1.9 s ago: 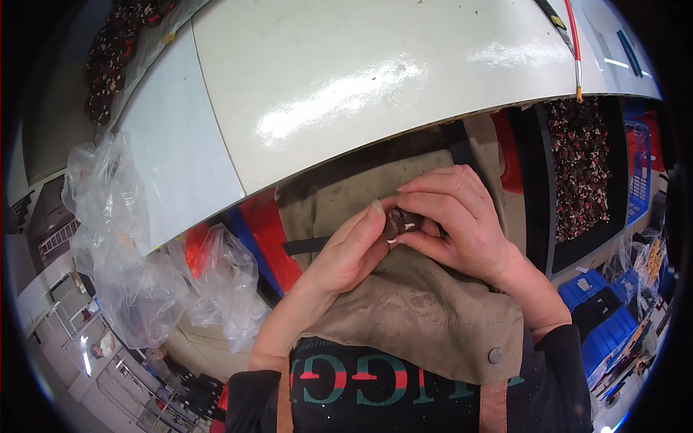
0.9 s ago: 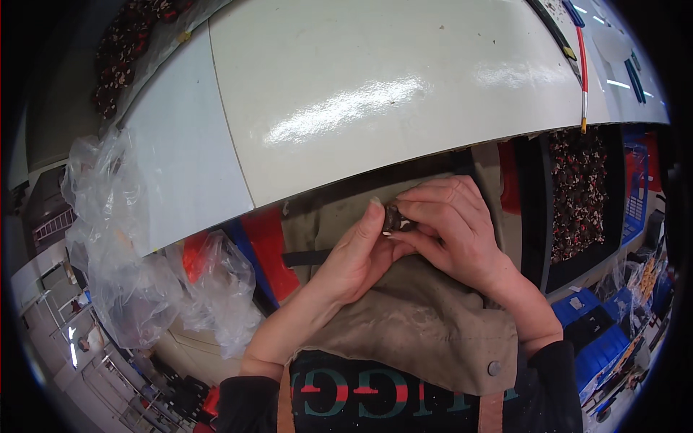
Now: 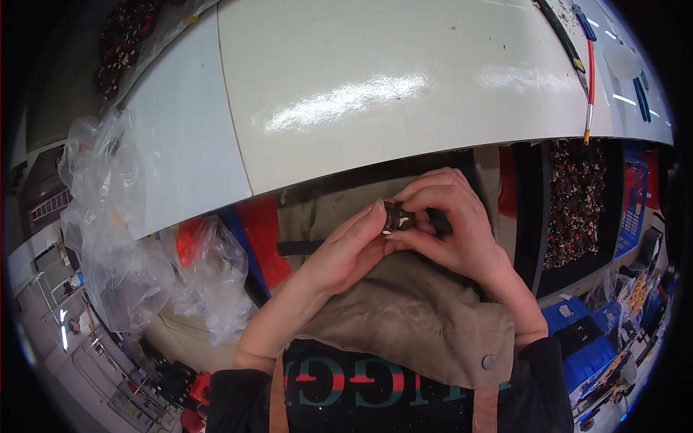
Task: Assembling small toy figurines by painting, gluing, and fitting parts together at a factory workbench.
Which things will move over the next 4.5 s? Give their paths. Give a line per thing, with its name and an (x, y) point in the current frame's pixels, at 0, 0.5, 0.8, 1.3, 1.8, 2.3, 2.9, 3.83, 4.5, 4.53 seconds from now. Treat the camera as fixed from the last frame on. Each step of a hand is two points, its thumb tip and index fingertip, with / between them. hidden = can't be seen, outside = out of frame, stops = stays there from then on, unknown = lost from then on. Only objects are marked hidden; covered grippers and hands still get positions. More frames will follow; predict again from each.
small brown-haired doll figurine: (397, 218) (401, 216) (401, 218) (402, 219) (399, 214) (401, 222) (397, 223) (376, 240) (379, 248) (381, 249)
white glue bottle with blue needle tip: (622, 61) (622, 61) (622, 61) (622, 61) (622, 61) (622, 61) (622, 61) hidden (484, 268) (484, 268)
right hand: (399, 230)/(411, 205) (398, 232)/(419, 205) (399, 232)/(419, 208) (401, 235)/(417, 211) (398, 232)/(414, 206) (403, 236)/(417, 205) (576, 177)/(593, 159) (648, 126)/(637, 102) (502, 317)/(527, 234) (499, 316)/(525, 234)

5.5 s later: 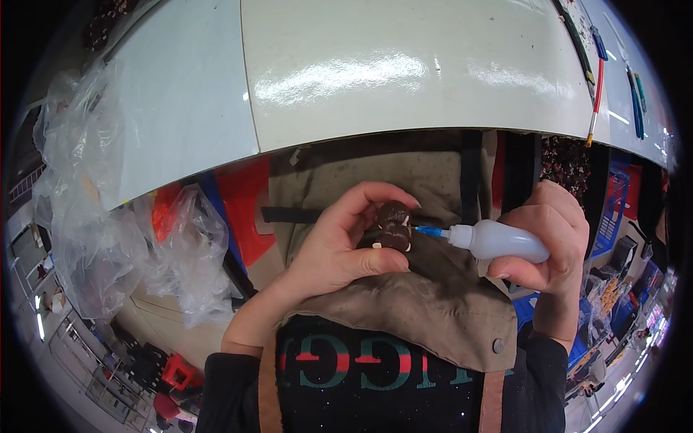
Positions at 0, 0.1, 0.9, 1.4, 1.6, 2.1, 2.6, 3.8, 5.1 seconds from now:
small brown-haired doll figurine: (393, 226) (394, 226) (390, 222) (411, 214) (400, 218) (414, 204) (448, 71) (447, 83) (478, 75)
white glue bottle with blue needle tip: (496, 241) (496, 242) (485, 246) (516, 234) (613, 184) (625, 85) hidden hidden hidden
left hand: (409, 273)/(406, 197) (412, 272)/(406, 196) (409, 262)/(400, 192) (429, 250)/(419, 189) (414, 245)/(416, 198) (428, 217)/(437, 182) (487, 37)/(456, 64) (456, 37)/(452, 74) (494, 19)/(496, 81)
right hand: (480, 292)/(511, 223) (480, 292)/(511, 223) (471, 285)/(516, 229) (502, 280)/(542, 214) (620, 208)/(610, 159) (622, 85)/(627, 83) (451, 109)/(469, 30) (435, 109)/(467, 53) (446, 87)/(465, 48)

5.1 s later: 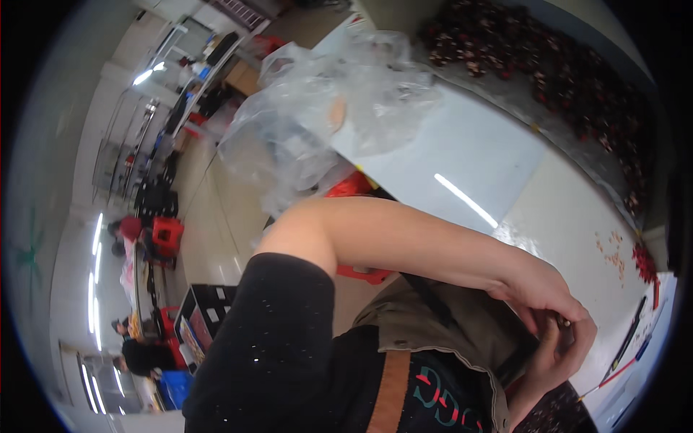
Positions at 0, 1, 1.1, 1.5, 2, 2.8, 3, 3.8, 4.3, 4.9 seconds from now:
small brown-haired doll figurine: (563, 323) (560, 325) (559, 325) (560, 328) (556, 326) (557, 326) (553, 328) (556, 327) (558, 327) (550, 332)
left hand: (586, 309)/(566, 331) (580, 323)/(562, 340) (579, 322)/(562, 340) (579, 327)/(564, 341) (581, 310)/(559, 329) (579, 309)/(559, 323) (574, 312)/(558, 326) unknown
right hand: (549, 316)/(571, 307) (560, 325)/(576, 312) (558, 323)/(575, 312) (558, 327)/(575, 316) (542, 319)/(568, 315) unknown

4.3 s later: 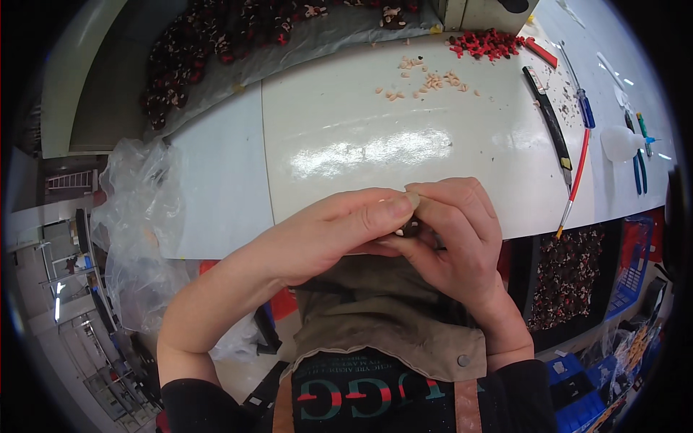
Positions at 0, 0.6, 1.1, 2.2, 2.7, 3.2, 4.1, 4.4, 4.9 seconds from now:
small brown-haired doll figurine: (409, 227) (420, 230) (424, 229) (419, 226) (416, 224) (412, 228) (377, 300) (379, 297) (383, 298)

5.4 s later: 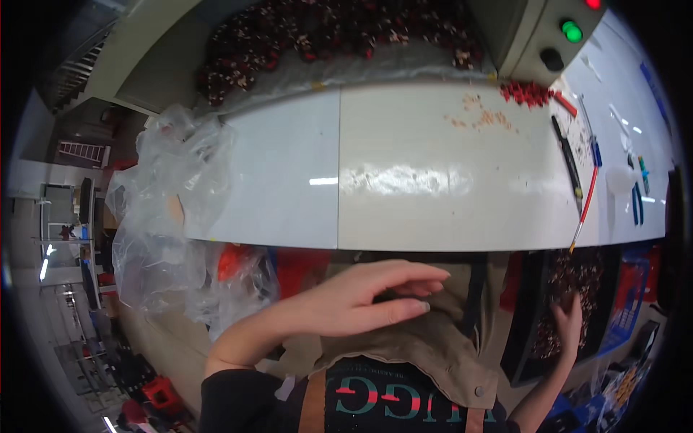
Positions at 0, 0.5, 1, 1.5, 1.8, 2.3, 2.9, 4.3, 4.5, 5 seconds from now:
small brown-haired doll figurine with red bow: hidden hidden hidden (421, 283) (425, 296) (426, 287) stops
left hand: (416, 303)/(440, 272) (347, 19)/(344, 15) (375, 4)/outside (409, 296)/(420, 262) (412, 306)/(423, 280) (409, 283)/(424, 262) (412, 286)/(423, 257) (407, 271)/(423, 263) stops
right hand: (552, 310)/(564, 295) (539, 304)/(541, 305) (497, 301)/(504, 297) (445, 317)/(453, 268) (432, 315)/(443, 286) (426, 310)/(441, 288) (422, 305)/(438, 286) (423, 306)/(436, 282) (425, 304)/(437, 281) (431, 294)/(437, 273)

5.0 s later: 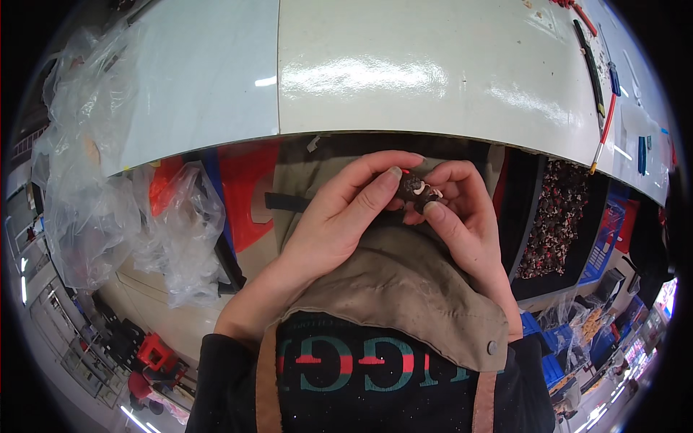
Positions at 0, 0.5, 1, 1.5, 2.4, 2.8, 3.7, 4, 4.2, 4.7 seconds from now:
small brown-haired doll figurine with red bow: (417, 191) (415, 191) (409, 192) (408, 193) (404, 200) (402, 197) (474, 188) hidden hidden hidden
left hand: (391, 172)/(413, 158) (404, 185)/(419, 170) (387, 168)/(410, 166) (383, 161)/(415, 171) (387, 166)/(411, 163) (400, 199)/(422, 177) (478, 210)/(466, 174) (496, 227)/(503, 201) (493, 203)/(490, 181) (504, 228)/(502, 204)
right hand: (427, 206)/(430, 176) (431, 198)/(421, 177) (402, 222)/(429, 177) (400, 222)/(424, 186) (398, 228)/(425, 197) (411, 216)/(436, 185) (516, 216)/(514, 191) (117, 311)/(168, 265) (216, 385)/(237, 357) (222, 186)/(221, 246)

